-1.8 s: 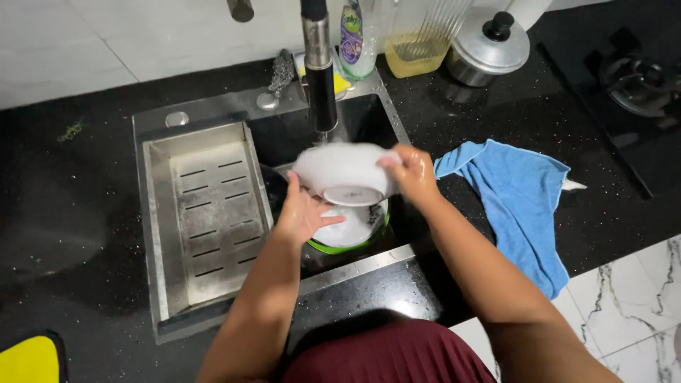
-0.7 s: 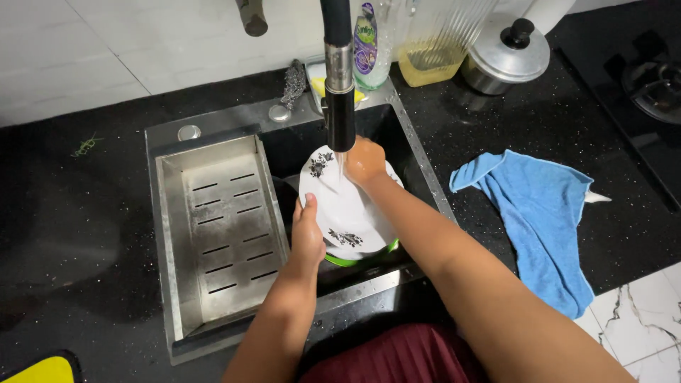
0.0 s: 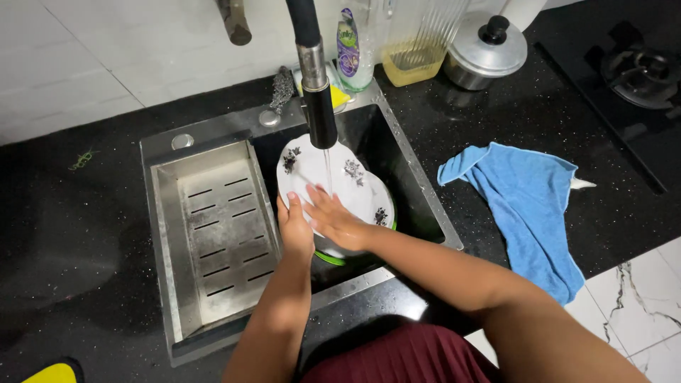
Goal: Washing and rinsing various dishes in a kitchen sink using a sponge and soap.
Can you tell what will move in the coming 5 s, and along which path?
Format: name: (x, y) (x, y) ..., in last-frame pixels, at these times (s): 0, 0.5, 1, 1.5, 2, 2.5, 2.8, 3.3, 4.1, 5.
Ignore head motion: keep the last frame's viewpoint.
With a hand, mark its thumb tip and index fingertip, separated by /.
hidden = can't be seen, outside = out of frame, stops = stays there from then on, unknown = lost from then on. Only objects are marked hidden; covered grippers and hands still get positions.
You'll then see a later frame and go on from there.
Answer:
white plate with black floral pattern: (322, 186) (339, 204) (345, 203) (345, 207) (336, 206) (330, 186) (324, 176) (343, 180) (360, 191) (295, 167)
left hand: (292, 193)/(290, 180) (298, 193)/(304, 183) (300, 191)/(308, 181) (305, 193)/(314, 184) (300, 194)/(308, 184) (291, 192)/(296, 181) (286, 192)/(287, 179) (293, 185)/(301, 171) (326, 146)/(310, 145) (211, 186)/(226, 176)
right hand: (311, 224)/(301, 198) (306, 177)/(308, 140) (292, 179)/(292, 181) (302, 169)/(302, 171) (312, 178)/(314, 147) (312, 222)/(304, 192) (342, 240)/(331, 211) (306, 198)/(299, 163) (364, 209)/(359, 202) (367, 193)/(352, 177)

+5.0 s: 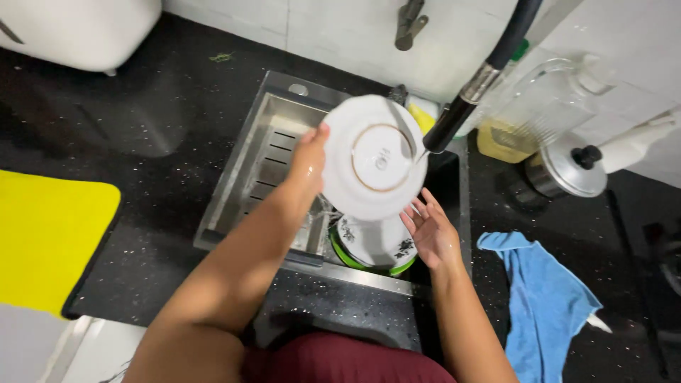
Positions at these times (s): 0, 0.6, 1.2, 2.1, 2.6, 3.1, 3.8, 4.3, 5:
white plate with black floral pattern: (373, 157) (283, 132) (284, 140) (274, 152) stops
white plate with black floral pattern: (378, 234) (378, 234) (378, 234) (383, 230) (385, 234) (405, 225) (392, 219) (391, 217) (388, 211)
yellow sponge: (422, 118) (422, 118) (422, 118) (422, 118) (422, 118) (422, 118) (411, 124) (417, 114) (416, 77)
left hand: (324, 124)/(333, 127) (243, 112)/(254, 113) (270, 140)/(238, 119) (382, 231)/(347, 227) (372, 230)/(358, 238) (367, 223)/(371, 219) (363, 216)/(363, 206) (363, 215)/(362, 203) (363, 209)/(359, 197)
right hand: (429, 202)/(422, 186) (415, 216)/(409, 203) (412, 220)/(406, 210) (408, 231)/(422, 206) (424, 227)/(423, 207) (443, 228)/(448, 212) (410, 125)/(410, 115) (423, 112)/(419, 91) (421, 80)/(415, 51)

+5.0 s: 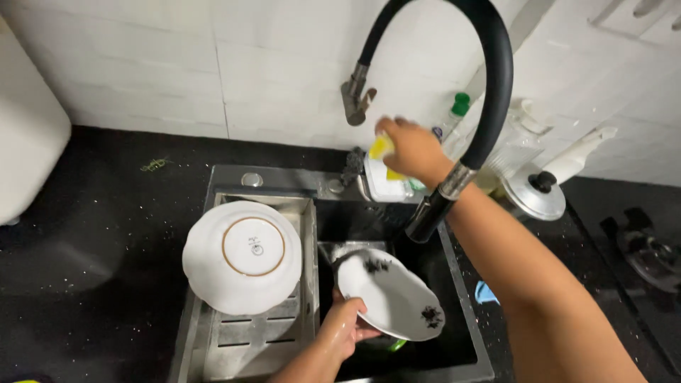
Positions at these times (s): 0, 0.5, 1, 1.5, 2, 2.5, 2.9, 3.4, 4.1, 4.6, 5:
white plate with black floral pattern: (389, 295) (383, 278) (385, 280) (389, 278) (390, 280) (390, 278) (394, 277) (398, 279) (406, 295) (400, 298) (401, 298)
yellow sponge: (385, 155) (388, 296) (392, 298) (397, 285) (400, 287) (392, 284) (407, 264) (414, 268) (393, 267) (420, 247) (422, 248)
left hand: (365, 306)/(354, 285) (351, 274)/(343, 255) (356, 276)/(348, 254) (358, 279)/(348, 255) (359, 281)/(348, 258) (359, 281)/(347, 255) (360, 283)/(350, 258) (365, 282)/(358, 257) (374, 308)/(366, 268) (374, 316)/(376, 270) (374, 314)/(375, 268)
right hand: (392, 158)/(380, 132) (388, 314)/(375, 276) (383, 296)/(389, 263) (393, 301)/(387, 260) (387, 302)/(391, 262) (380, 304)/(385, 262) (395, 276)/(407, 239) (400, 282)/(413, 246) (373, 261)/(369, 243) (401, 247)/(411, 219) (395, 245)/(393, 231)

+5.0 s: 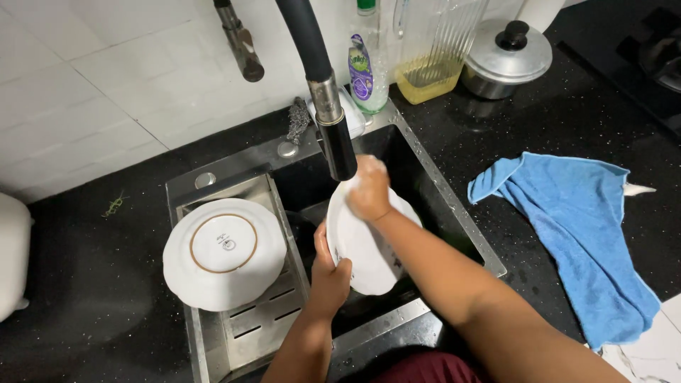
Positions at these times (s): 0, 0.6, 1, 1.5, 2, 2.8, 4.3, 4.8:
yellow sponge: (354, 183) (349, 196) (345, 205) (327, 214) (330, 212) (356, 187) (340, 209) (334, 218)
right hand: (340, 188)/(335, 174) (331, 198)/(328, 165) (344, 192)/(350, 152) (325, 201)/(314, 175) (332, 222)/(327, 202) (356, 178)/(356, 166) (339, 201)/(341, 190) (330, 220)/(323, 208)

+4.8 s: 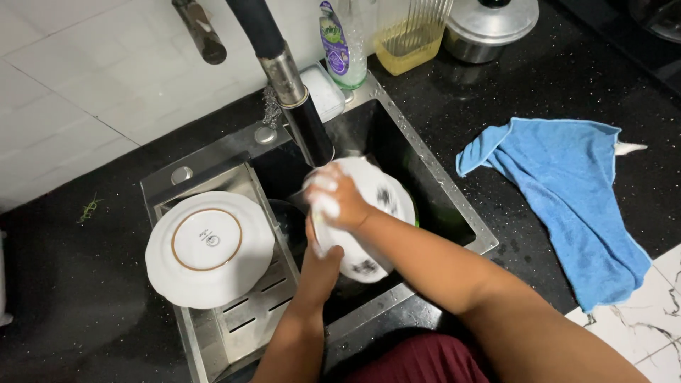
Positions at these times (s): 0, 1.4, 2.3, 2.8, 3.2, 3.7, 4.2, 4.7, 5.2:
white plate with black floral pattern: (360, 220) (362, 225) (358, 224) (324, 206) (319, 197) (334, 204) (338, 188) (329, 203) (344, 203)
yellow sponge: (320, 207) (326, 209) (326, 199) (325, 197) (341, 207) (322, 238) (405, 140) (306, 210) (309, 186)
left hand: (341, 250)/(322, 205) (343, 254)/(327, 207) (337, 250)/(321, 211) (317, 243)/(290, 213) (311, 229)/(309, 217) (289, 218)/(317, 213) (278, 216)/(292, 205) (285, 220)/(301, 206) (302, 212)/(316, 201)
right hand: (316, 209)/(308, 198) (342, 162)/(341, 157) (329, 172)/(325, 172) (324, 183)/(332, 159) (352, 223)/(324, 204) (333, 264)/(304, 220) (386, 161)/(377, 154) (305, 233)/(290, 206) (339, 193)/(332, 156)

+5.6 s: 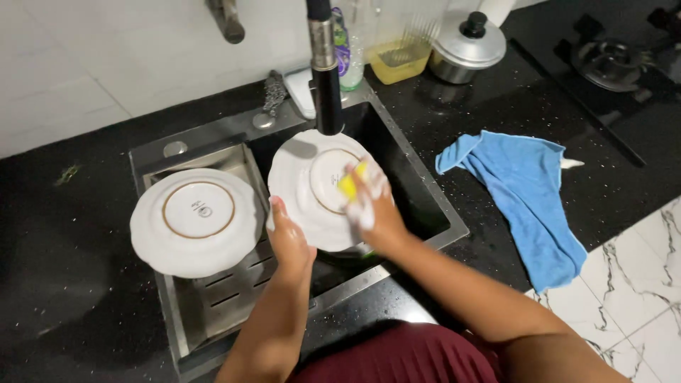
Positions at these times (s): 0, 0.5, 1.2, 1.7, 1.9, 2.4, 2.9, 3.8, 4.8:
white plate with black floral pattern: (326, 190) (332, 196) (333, 202) (322, 184) (322, 182) (340, 200) (341, 206) (319, 189) (325, 191)
yellow sponge: (352, 181) (337, 139) (316, 142) (314, 224) (360, 185) (300, 184) (313, 159) (370, 175) (303, 223)
left hand: (274, 201)/(285, 191) (283, 197)/(298, 188) (290, 201)/(306, 195) (262, 205)/(283, 190) (262, 205)/(280, 187) (308, 205)/(320, 206) (312, 208)/(320, 210) (277, 210)/(282, 199) (277, 206)/(289, 195)
right hand: (346, 209)/(348, 172) (339, 146)/(334, 139) (312, 153)/(306, 140) (318, 242)/(303, 214) (361, 195)/(354, 173) (313, 193)/(292, 176) (315, 171)/(306, 168) (371, 161)/(354, 167) (312, 236)/(296, 211)

